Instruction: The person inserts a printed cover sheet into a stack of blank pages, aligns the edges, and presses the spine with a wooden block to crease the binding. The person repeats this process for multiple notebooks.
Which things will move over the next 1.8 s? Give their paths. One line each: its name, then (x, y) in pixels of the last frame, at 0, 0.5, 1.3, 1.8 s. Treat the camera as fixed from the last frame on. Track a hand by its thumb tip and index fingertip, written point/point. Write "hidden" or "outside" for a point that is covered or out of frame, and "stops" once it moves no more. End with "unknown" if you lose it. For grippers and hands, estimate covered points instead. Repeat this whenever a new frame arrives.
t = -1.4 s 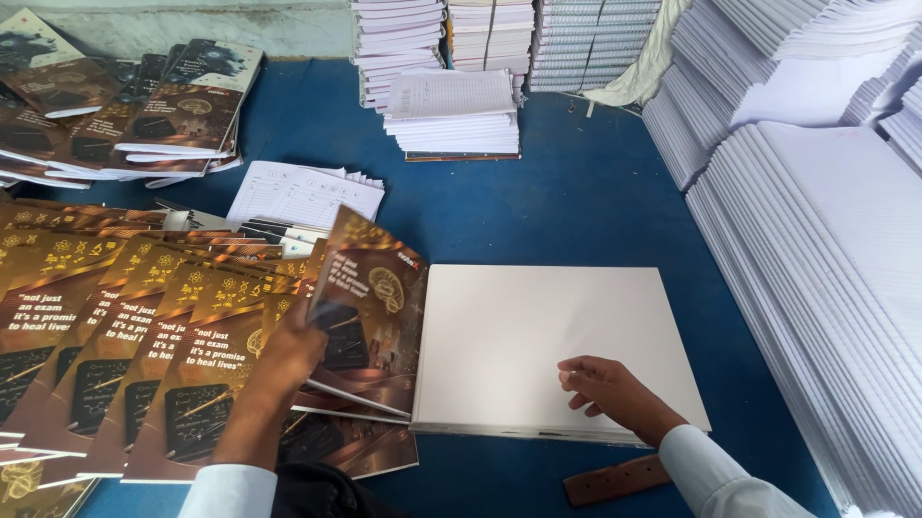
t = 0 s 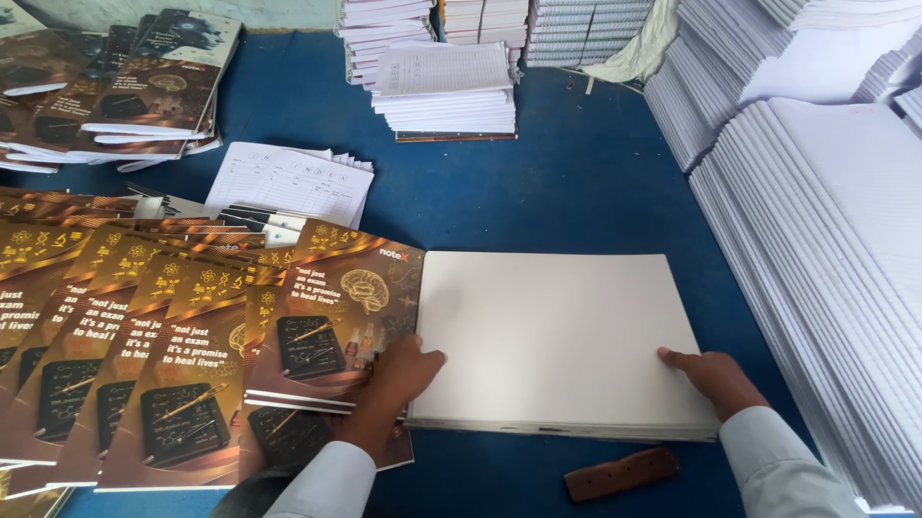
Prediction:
cover sheet with white inner side: (555, 338) (583, 338) (596, 334) (600, 330)
left hand: (441, 355)/(417, 340) (464, 361)/(444, 341) (465, 349)/(452, 338) (480, 354)/(470, 324)
right hand: (662, 352)/(690, 375) (691, 358)/(722, 381) (732, 337)/(753, 329) (659, 305)/(654, 306)

